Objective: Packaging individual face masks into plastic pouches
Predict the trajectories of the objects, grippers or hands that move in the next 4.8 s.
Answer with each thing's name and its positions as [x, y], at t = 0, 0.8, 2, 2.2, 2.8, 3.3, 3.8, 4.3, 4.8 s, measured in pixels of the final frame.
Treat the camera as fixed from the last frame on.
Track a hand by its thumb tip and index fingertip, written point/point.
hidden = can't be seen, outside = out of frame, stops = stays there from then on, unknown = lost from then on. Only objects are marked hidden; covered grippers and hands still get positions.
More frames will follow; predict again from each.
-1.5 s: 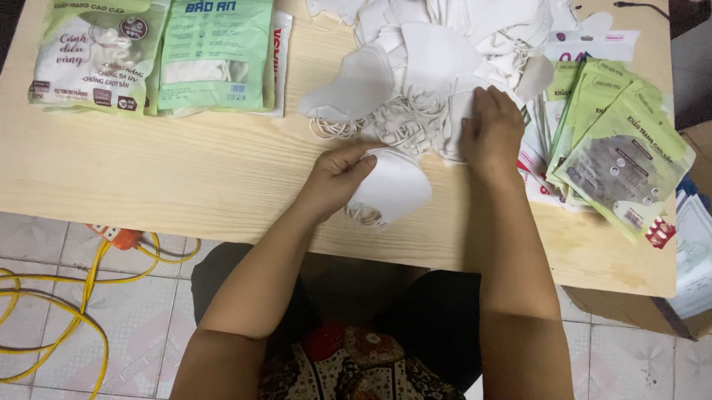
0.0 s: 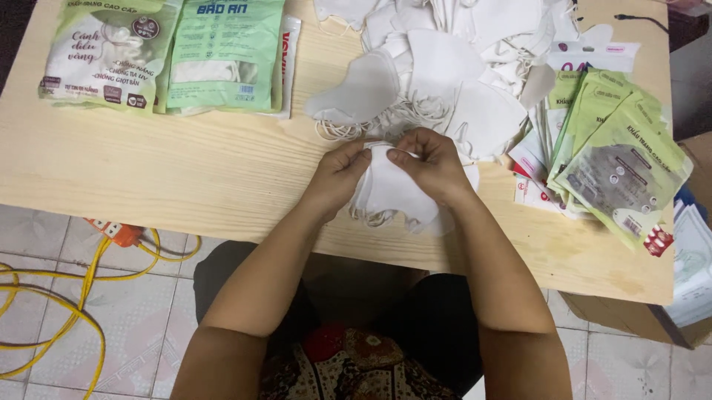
white face mask: [403, 187] [384, 170] hidden hidden hidden hidden hidden hidden hidden
white face mask: [451, 206] [451, 206] [405, 204] [406, 203] [404, 190] hidden hidden hidden hidden
white face mask: [488, 117] [488, 117] [488, 117] [488, 117] [488, 117] [478, 114] [460, 144] [394, 174] [393, 177]
left hand: [368, 147]/[379, 138] [355, 140]/[360, 124] [379, 164]/[389, 147] [382, 166]/[393, 149] [381, 161]/[386, 144] [372, 153]/[377, 135] [367, 148]/[370, 133] [365, 142]/[371, 133] [373, 150]/[377, 139]
right hand: [392, 153]/[398, 147] [445, 141]/[451, 137] [396, 177]/[399, 166] [397, 174]/[401, 166] [420, 135]/[416, 135] [470, 124]/[503, 90] [477, 122]/[480, 116] [397, 155]/[402, 157] [392, 155]/[399, 153]

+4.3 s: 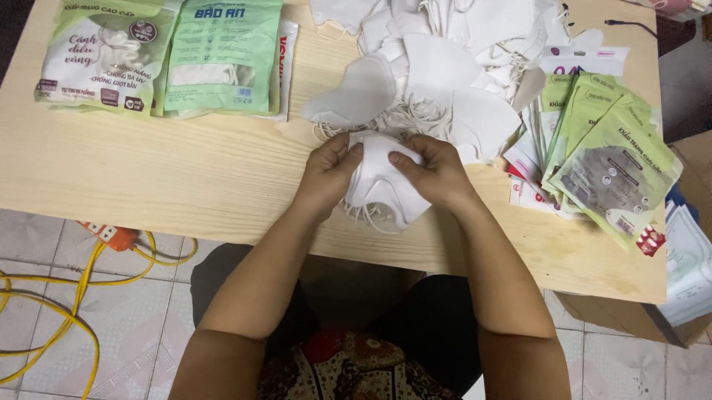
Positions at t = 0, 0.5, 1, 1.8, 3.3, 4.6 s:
white face mask: [484, 121] [484, 121] [472, 121] [401, 175] hidden hidden
white face mask: hidden hidden hidden [470, 124] [406, 178] hidden
left hand: [362, 144]/[368, 135] [370, 152]/[374, 141] [369, 153]/[374, 143] [362, 147]/[368, 140] [368, 147]/[371, 139] [381, 162]/[374, 139]
right hand: [394, 157]/[399, 159] [389, 157]/[396, 155] [470, 126]/[503, 84] [403, 152]/[408, 150] [435, 148]/[439, 105] [404, 160]/[405, 155]

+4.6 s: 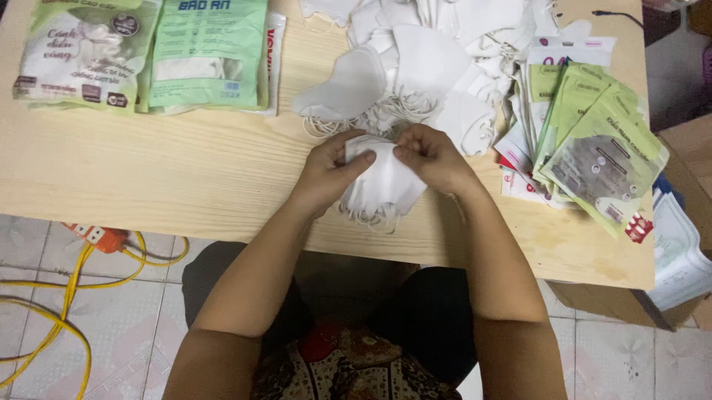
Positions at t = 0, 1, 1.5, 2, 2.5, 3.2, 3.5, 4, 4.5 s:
stack of white face masks: [380, 180] [370, 172] [383, 187] [375, 172] [384, 166] [348, 177] [350, 181] stops
left hand: [372, 156]/[364, 133] [339, 120]/[369, 128] [325, 115]/[336, 113] [367, 146]/[364, 137] [370, 149]/[354, 122] [323, 121]/[351, 128] [326, 118]/[364, 135] [334, 111]/[371, 125] [335, 118]/[370, 120]
right hand: [396, 154]/[397, 149] [376, 194]/[381, 159] [390, 180]/[395, 158] [414, 149]/[399, 135] [391, 163]/[394, 148] [380, 177]/[365, 163] [372, 185]/[363, 163] [373, 184]/[365, 162] [376, 180]/[367, 160]

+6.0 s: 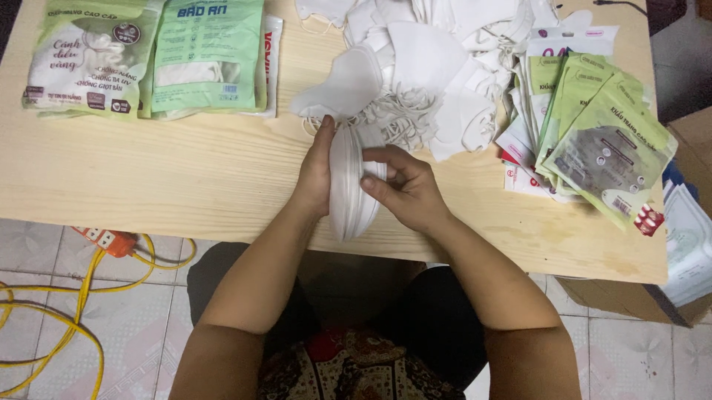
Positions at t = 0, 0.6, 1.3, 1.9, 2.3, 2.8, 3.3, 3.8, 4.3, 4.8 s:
stack of white face masks: [353, 181] [355, 181] [355, 181] [356, 180] [356, 180] [357, 180] [359, 179] [384, 136] [394, 161] [403, 177]
left hand: [340, 107]/[371, 113] [334, 110]/[368, 123] [332, 110]/[360, 122] [333, 107]/[359, 122] [333, 110]/[359, 126] [338, 112]/[361, 124] [339, 122]/[355, 131] [375, 181]/[374, 162] [386, 192]/[384, 174] [392, 187]/[394, 171]
right hand: [365, 177]/[359, 150] [362, 183]/[359, 153] [359, 188]/[356, 161] [363, 182]/[359, 156] [372, 172]/[368, 135] [375, 169]/[372, 132] [373, 168]/[375, 125] [417, 145]/[444, 104] [407, 188]/[414, 156] [409, 181]/[417, 157]

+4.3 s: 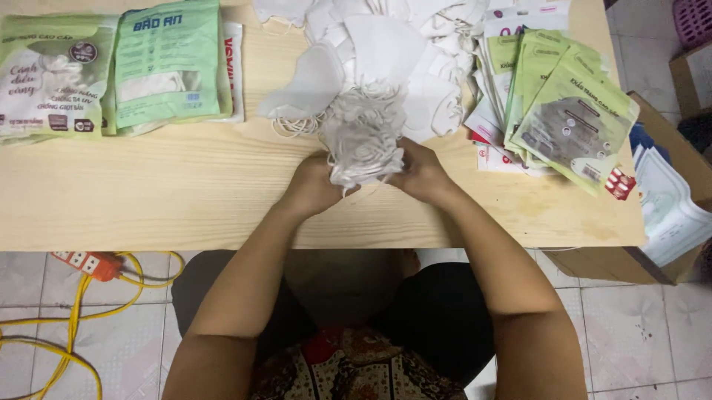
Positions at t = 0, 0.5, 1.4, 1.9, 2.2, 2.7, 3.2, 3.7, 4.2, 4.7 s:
stack of white face masks: [364, 153] [375, 168] [219, 84] [177, 79] [323, 133] [372, 166] [407, 144] [379, 173] [381, 176] [366, 193]
green and clear plastic pouch: [574, 123] [574, 123] [582, 101] [308, 150] [281, 170] [281, 170] [290, 171] [308, 192] [309, 174] [321, 187]
left hand: [359, 185]/[355, 167] [364, 179]/[365, 163] [251, 121]/[236, 93] [213, 109]/[210, 112] [309, 178]/[316, 170] [355, 195]/[353, 169] [346, 181]/[321, 150] [359, 193]/[344, 176] [346, 178]/[343, 162] [365, 192]/[367, 158]
right hand: [380, 179]/[383, 147] [382, 172]/[388, 148] [607, 154]/[601, 155] [295, 157]/[297, 112] [375, 147]/[352, 121] [378, 188]/[377, 146] [412, 141]/[416, 121] [382, 174]/[385, 157] [381, 184]/[390, 160] [367, 183]/[368, 175]

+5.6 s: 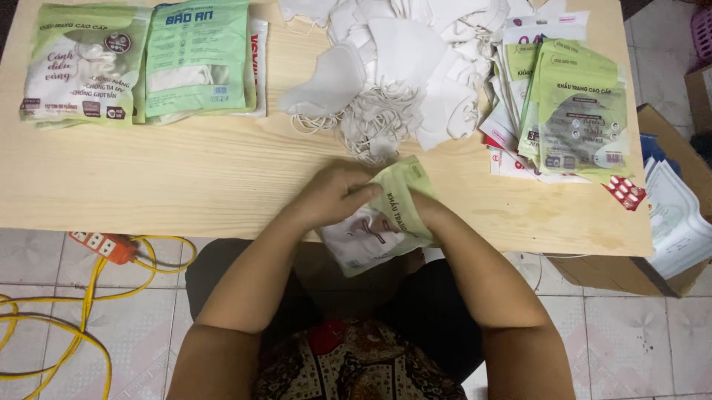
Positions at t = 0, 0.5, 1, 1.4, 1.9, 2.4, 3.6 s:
stack of white face masks: [365, 231] [378, 188] [386, 185] [399, 177] [413, 161] [360, 181] [400, 120]
green and clear plastic pouch: [378, 217] [389, 156] [397, 160] [414, 147] [421, 129] [361, 156] [403, 87]
left hand: [382, 191]/[378, 190] [330, 135]/[341, 145] [312, 130]/[314, 121] [344, 163]/[337, 128] [332, 145]/[320, 115] [343, 144]/[339, 135] [370, 160]/[367, 141]
right hand: [393, 168]/[396, 158] [442, 151]/[472, 106] [430, 142]/[442, 120] [450, 129]/[459, 111] [472, 117]/[478, 102] [449, 124]/[447, 119] [420, 139]/[421, 115]

